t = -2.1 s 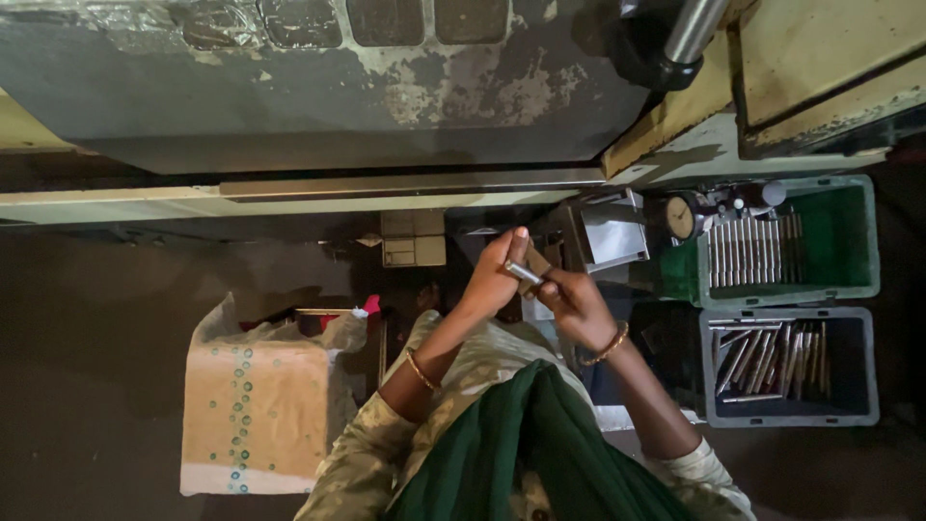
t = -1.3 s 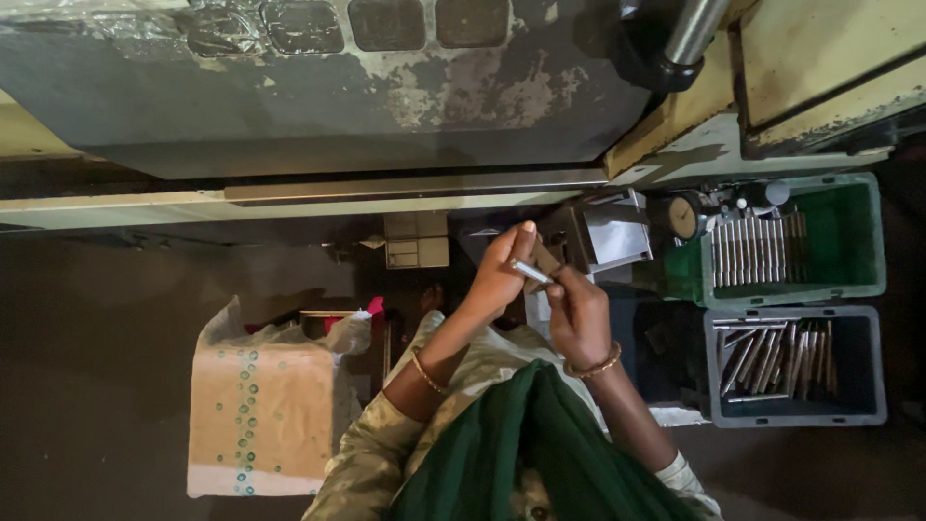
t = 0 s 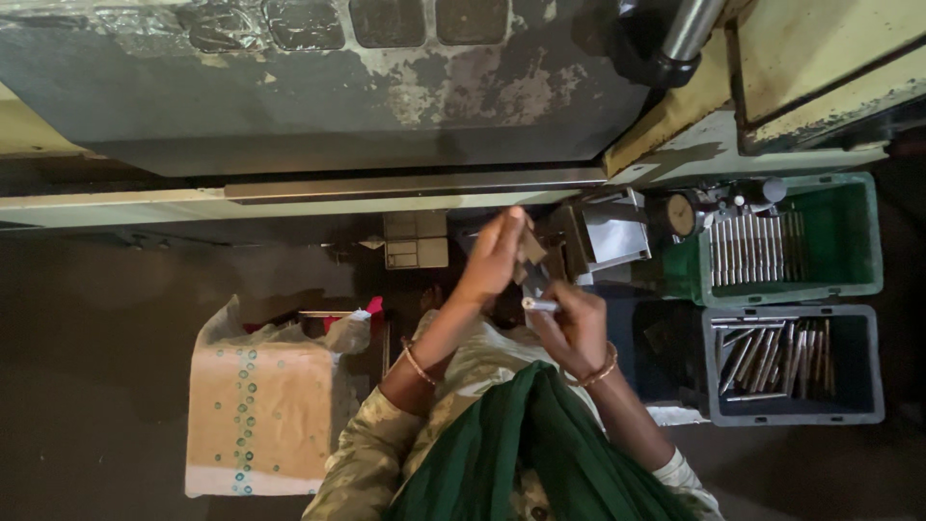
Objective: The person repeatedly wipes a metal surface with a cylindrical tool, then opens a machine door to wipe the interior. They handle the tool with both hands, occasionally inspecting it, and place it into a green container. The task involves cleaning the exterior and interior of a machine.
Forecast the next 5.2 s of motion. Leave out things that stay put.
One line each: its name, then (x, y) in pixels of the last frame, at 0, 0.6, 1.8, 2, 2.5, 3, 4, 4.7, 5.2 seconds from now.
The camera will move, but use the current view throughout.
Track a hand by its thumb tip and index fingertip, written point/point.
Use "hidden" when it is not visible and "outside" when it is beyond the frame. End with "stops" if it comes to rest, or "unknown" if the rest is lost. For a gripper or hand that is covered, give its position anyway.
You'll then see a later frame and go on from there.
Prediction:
shiny steel rod: (541, 305) (560, 250) (571, 245) (557, 254) (541, 260) (539, 260) (530, 282) (531, 282) (539, 281)
flat notched metal gauge: (532, 275) (539, 254) (549, 262) (545, 265) (544, 265) (542, 265) (541, 275) (545, 278) (549, 273)
left hand: (517, 213)/(529, 237) (500, 215)/(516, 237) (509, 230)/(520, 232) (517, 235)/(532, 238) (523, 236)/(539, 241) (522, 235)/(539, 243) (534, 242)/(545, 260) (541, 248)/(546, 264) (548, 247)/(549, 265)
right hand: (528, 300)/(538, 302) (565, 271)/(568, 260) (578, 264)/(577, 254) (559, 270)/(568, 258) (554, 274)/(559, 259) (552, 276)/(557, 259) (553, 298)/(554, 287) (551, 294)/(552, 308) (531, 301)/(536, 294)

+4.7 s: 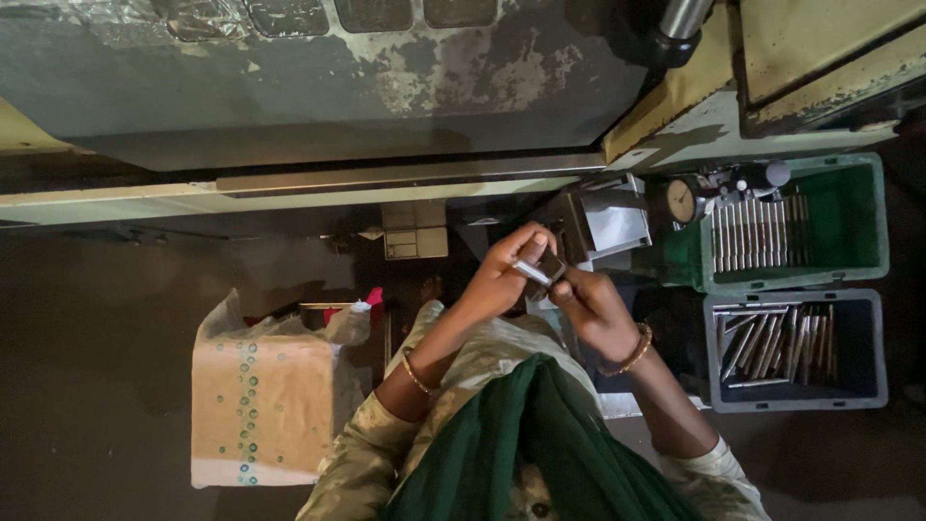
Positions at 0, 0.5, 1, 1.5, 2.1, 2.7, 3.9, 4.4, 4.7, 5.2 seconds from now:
shiny steel rod: (534, 274) (541, 272) (553, 283) (547, 270) (559, 277) (541, 276) (520, 261) (513, 254) stops
flat notched metal gauge: (547, 269) (558, 263) (576, 274) (567, 267) (572, 270) (561, 271) (538, 257) (525, 251) stops
left hand: (542, 239)/(549, 254) (550, 237)/(551, 256) (572, 246)/(571, 264) (559, 234)/(561, 255) (565, 235)/(565, 256) (558, 238)/(558, 257) (532, 224)/(532, 244) (517, 216)/(523, 240) (510, 213)/(515, 235) (519, 208)/(526, 231)
right hand: (554, 285)/(555, 299) (534, 292)/(539, 285) (545, 297)/(544, 304) (546, 290)/(548, 275) (554, 295)/(553, 294) (532, 293)/(545, 305) (512, 279)/(524, 288) (514, 266)/(519, 258) (526, 260)/(527, 257) (531, 265)/(534, 264)

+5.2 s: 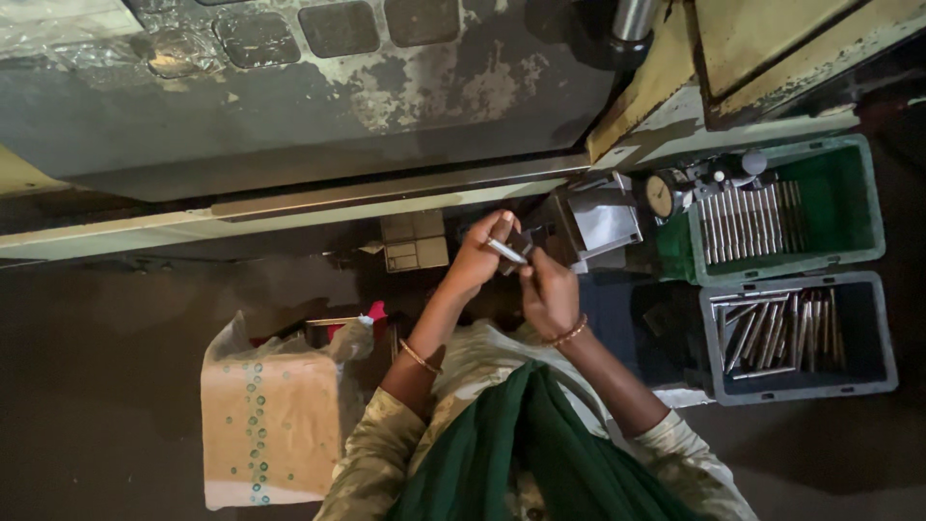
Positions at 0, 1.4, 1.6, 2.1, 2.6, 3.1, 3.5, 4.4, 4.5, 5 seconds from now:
shiny steel rod: (509, 253) (655, 305) (652, 302) (659, 312) (536, 238) (509, 262) (508, 264) (512, 274) (511, 271) (551, 292)
flat notched metal gauge: (517, 247) (625, 310) stops
left hand: (509, 211)/(518, 233) (507, 252)/(508, 248) (465, 249)/(470, 249) (484, 271)/(484, 268) (507, 262)/(510, 252) (479, 245)/(491, 234) (488, 238)/(505, 244) (509, 239)/(523, 257) (508, 237)/(522, 257) (493, 238)/(504, 252)
right hand: (525, 266)/(527, 266) (649, 318)/(661, 316) (652, 320)/(666, 306) (648, 325)/(670, 326) (526, 262)/(534, 248) (518, 274)/(527, 259) (514, 277)/(524, 260) (528, 279)/(522, 279) (524, 277)/(520, 274) (534, 283)/(539, 301)

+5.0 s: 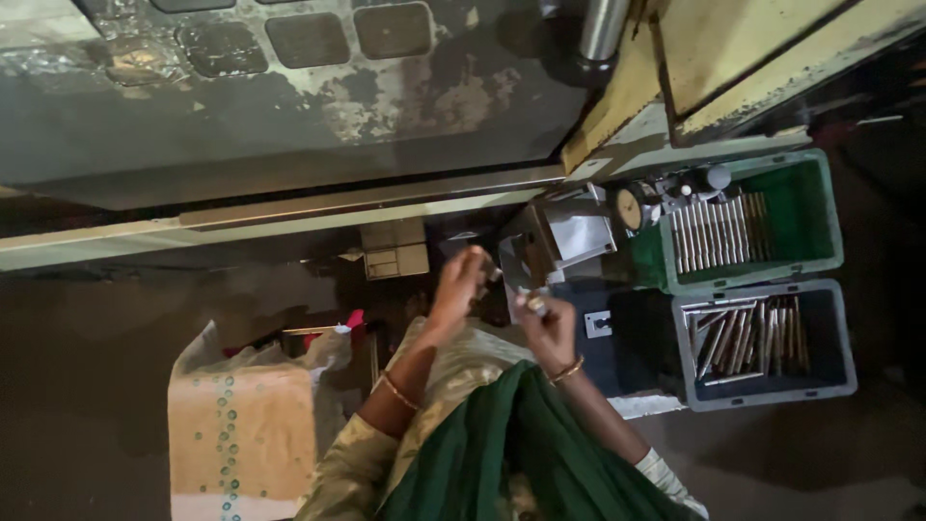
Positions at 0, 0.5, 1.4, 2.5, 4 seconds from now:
shiny steel rod: (537, 305) (752, 227) hidden hidden hidden
small metal snap gauge: (489, 271) (407, 266) (403, 283) (597, 294) hidden
left hand: (479, 250)/(490, 264) (393, 245)/(404, 256) (386, 265)/(402, 272) (598, 289)/(599, 272) outside
right hand: (520, 296)/(524, 314) (743, 236)/(747, 221) (817, 212)/(810, 217) (755, 303)/(766, 318) (667, 317)/(652, 302)

